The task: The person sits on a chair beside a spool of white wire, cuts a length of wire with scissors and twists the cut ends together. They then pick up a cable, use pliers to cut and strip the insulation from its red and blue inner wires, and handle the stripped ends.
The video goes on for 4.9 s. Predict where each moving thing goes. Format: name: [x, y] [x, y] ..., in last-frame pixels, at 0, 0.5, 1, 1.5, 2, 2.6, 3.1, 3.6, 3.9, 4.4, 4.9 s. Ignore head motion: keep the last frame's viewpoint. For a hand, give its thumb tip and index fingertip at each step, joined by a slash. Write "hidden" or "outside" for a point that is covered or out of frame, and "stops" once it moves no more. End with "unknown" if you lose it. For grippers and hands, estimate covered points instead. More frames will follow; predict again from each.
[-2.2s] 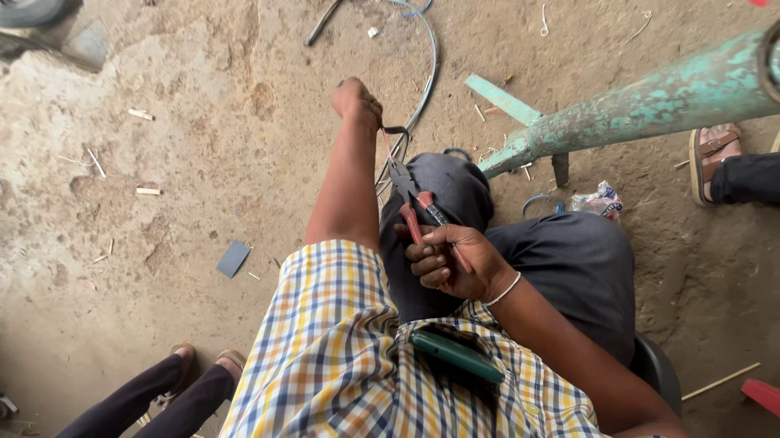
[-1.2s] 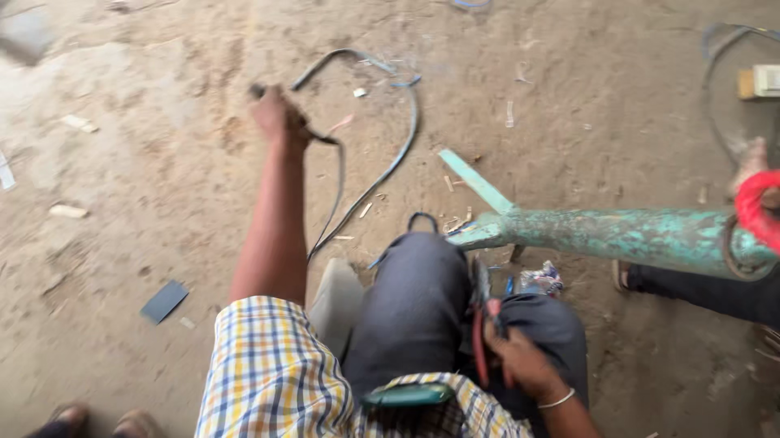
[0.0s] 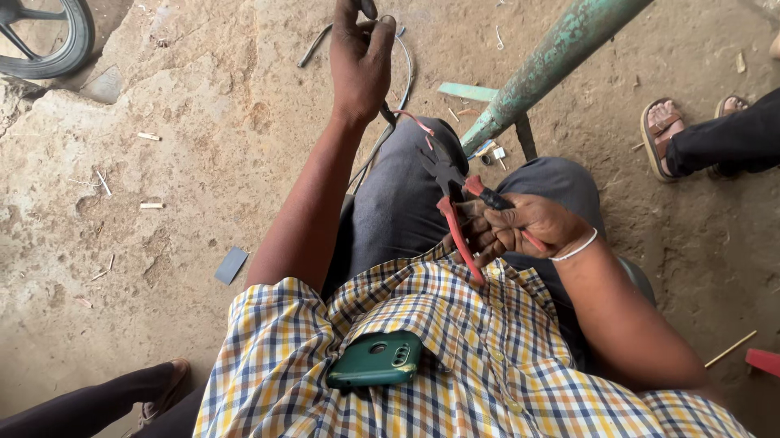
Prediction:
red-handled pliers: [458, 192] [463, 202] [471, 194] [457, 195] [414, 190] [411, 177] [415, 178] [490, 160] [452, 76] [444, 75] [464, 44]
grey cable with coloured inner wires: [388, 114] [384, 115] [367, 109] [381, 125] [371, 133] [386, 111] [373, 109] [311, 75] [402, 139] [409, 146] [399, 149]
left hand: [386, 21]/[376, 9] [380, 25]/[369, 19] [351, 16]/outside [384, 35]/[374, 9] [349, 38]/[336, 38] [364, 52]/[358, 50] [358, 43]/[351, 43] outside [352, 41]/[372, 19] [389, 87]/[389, 48] [411, 104]/[406, 80]
right hand: [493, 210]/[445, 207] [498, 223]/[452, 225] [501, 220]/[464, 212] [488, 220]/[448, 213] [426, 203]/[413, 213] [424, 197]/[417, 203] [428, 199]/[409, 208] [477, 196]/[468, 173] [429, 133]/[431, 124] [421, 116]/[413, 121] [421, 95]/[427, 70]

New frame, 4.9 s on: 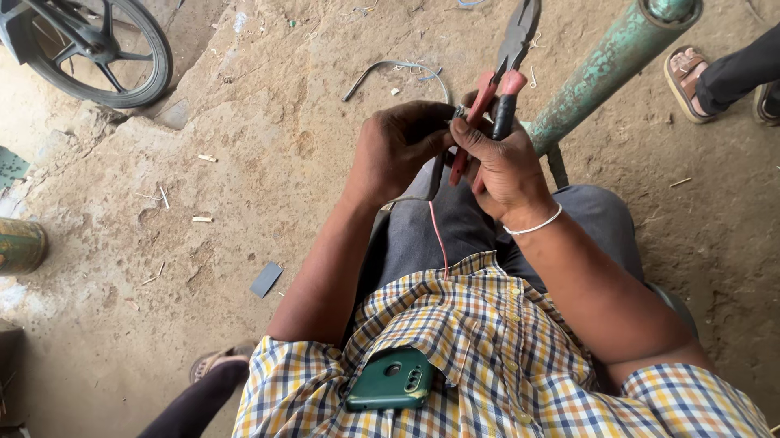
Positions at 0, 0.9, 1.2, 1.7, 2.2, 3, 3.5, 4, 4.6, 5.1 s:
red-handled pliers: [501, 80] [506, 80] [530, 58] [475, 68] [525, 59] [511, 57] [479, 122] [471, 175] [459, 171] [454, 175]
grey cable with coloured inner wires: [436, 173] [449, 138] [456, 120] [425, 147] [432, 144] [410, 153] [320, 132] [439, 120] [439, 143] [429, 145]
left hand: [450, 132]/[446, 111] [446, 142]/[454, 133] [395, 189]/[406, 189] [600, 402]/[676, 403] [473, 163]/[454, 106] [400, 174]/[394, 155] [333, 136]/[344, 140] [432, 136]/[428, 139] [427, 162]/[429, 149] [420, 158]/[423, 140]
right hand: [460, 124]/[466, 103] [466, 105]/[466, 91] [504, 58]/[507, 68] [455, 87]/[459, 73] [476, 92]/[489, 71] [455, 105]/[471, 61] [480, 140]/[459, 137] [486, 211]/[465, 178] [466, 202]/[467, 169] [453, 201]/[445, 191]

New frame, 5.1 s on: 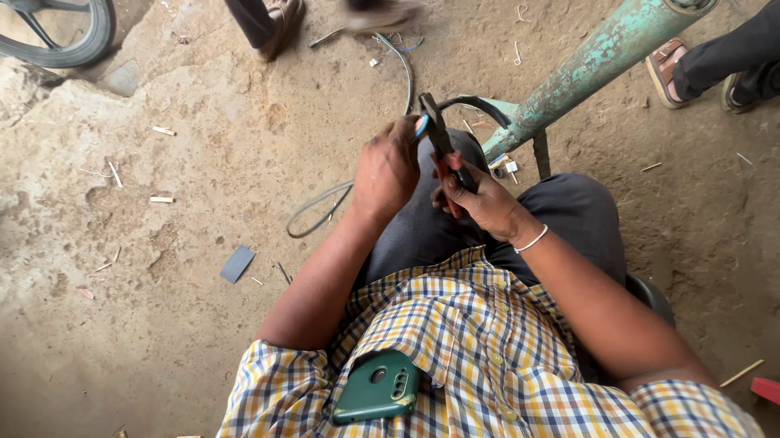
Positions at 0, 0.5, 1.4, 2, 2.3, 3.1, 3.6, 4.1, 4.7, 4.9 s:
red-handled pliers: [445, 156] [425, 149] [398, 162] [392, 174] [399, 150] [388, 84] [393, 103] [442, 171] [434, 174] [439, 180]
grey cable with coloured inner wires: [422, 124] [373, 123] [353, 127] [342, 150] [358, 152] [335, 159] [405, 177] [406, 141] [405, 141] [407, 149]
left hand: [412, 137]/[415, 118] [385, 131]/[378, 120] [353, 138]/[352, 126] [343, 156]/[334, 144] [356, 156]/[355, 135] [301, 166]/[325, 163] [397, 192]/[404, 184] [404, 153]/[410, 156] [405, 154]/[407, 154] [408, 162]/[410, 160]
right hand: [444, 184]/[434, 173] [437, 178]/[420, 165] [399, 195]/[404, 204] [404, 217]/[395, 187] [397, 182]/[412, 155] [366, 145]/[365, 91] [393, 149]/[374, 133] [448, 204]/[431, 181] [429, 214]/[432, 173] [432, 211]/[436, 196]

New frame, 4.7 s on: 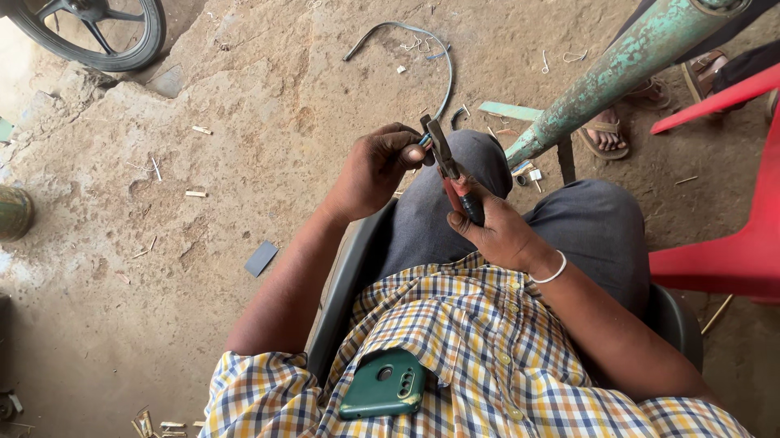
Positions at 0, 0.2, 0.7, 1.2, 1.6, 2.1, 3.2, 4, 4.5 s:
red-handled pliers: [453, 176] [458, 183] [463, 190] [466, 181] [463, 134] [482, 79] [414, 109] [569, 103] [555, 105]
grey cable with coloured inner wires: [424, 141] [426, 150] [431, 158] [438, 164] [436, 154] [437, 111] [467, 148] [461, 149] [474, 146]
left hand: [424, 154]/[427, 155] [427, 162]/[429, 161] [430, 173]/[433, 173] [433, 178]/[435, 177] [422, 162]/[416, 176] [102, 131]/[130, 108] [467, 152]/[472, 139] [455, 147]/[463, 153] [469, 154]/[472, 144]
right hand: [447, 216]/[451, 176] [450, 213]/[454, 199] [458, 223]/[460, 202] [463, 208]/[464, 193] [449, 179]/[441, 153] [449, 122]/[452, 111] [415, 159]/[411, 164] [503, 137]/[507, 128] [498, 144]/[504, 136]

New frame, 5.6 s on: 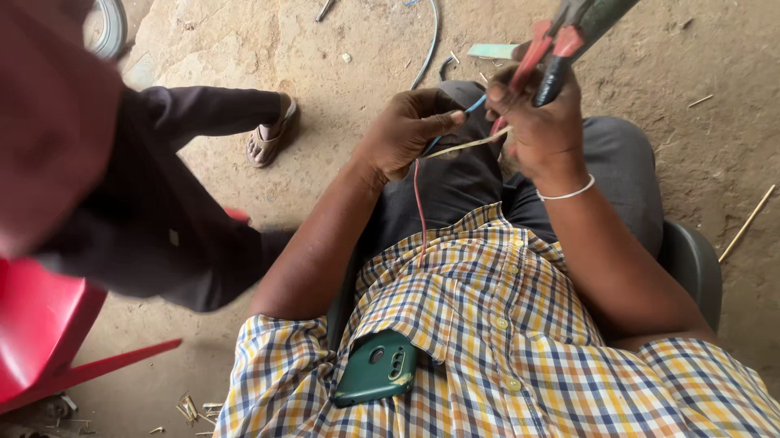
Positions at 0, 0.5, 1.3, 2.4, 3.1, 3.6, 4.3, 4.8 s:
red-handled pliers: [556, 40] [563, 52] [521, 121] [565, 77] [559, 38] [517, 142] [485, 129] [491, 129]
grey cable with coloured inner wires: [434, 144] [455, 107] [475, 95] [488, 98] [463, 100] [455, 88] [440, 87] [442, 89]
left hand: [462, 114]/[466, 112] [472, 98]/[465, 99] [492, 88]/[490, 79] [482, 93]/[483, 88] [461, 108]/[464, 106] [451, 98]/[455, 90] [458, 97]/[448, 88] [444, 99]/[442, 107]
right hand: [489, 88]/[513, 57] [540, 90]/[527, 75] [510, 158]/[514, 136] [493, 117]/[505, 106] [516, 78]/[512, 82] [510, 166]/[506, 154] [476, 159]/[486, 144] [479, 147]/[482, 148]

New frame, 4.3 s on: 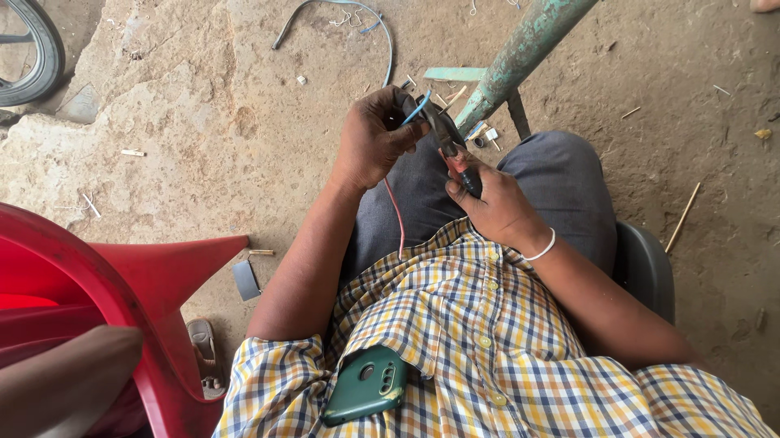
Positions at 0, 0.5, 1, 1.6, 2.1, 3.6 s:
red-handled pliers: [453, 153] [459, 153] [472, 78] [499, 80] [478, 170] [436, 174]
grey cable with coloured inner wires: [409, 117] [411, 118] [405, 96] [401, 109] [401, 111] [394, 143]
left hand: [428, 126]/[417, 117] [414, 128]/[412, 134] [407, 102]/[411, 106] [408, 120]/[412, 119] [405, 121]/[408, 120] [396, 157]/[396, 135]
right hand: [448, 182]/[455, 168] [449, 171]/[451, 170] [427, 113]/[425, 107] [476, 102]/[471, 105] [478, 200]/[463, 183] [426, 191]/[439, 185]

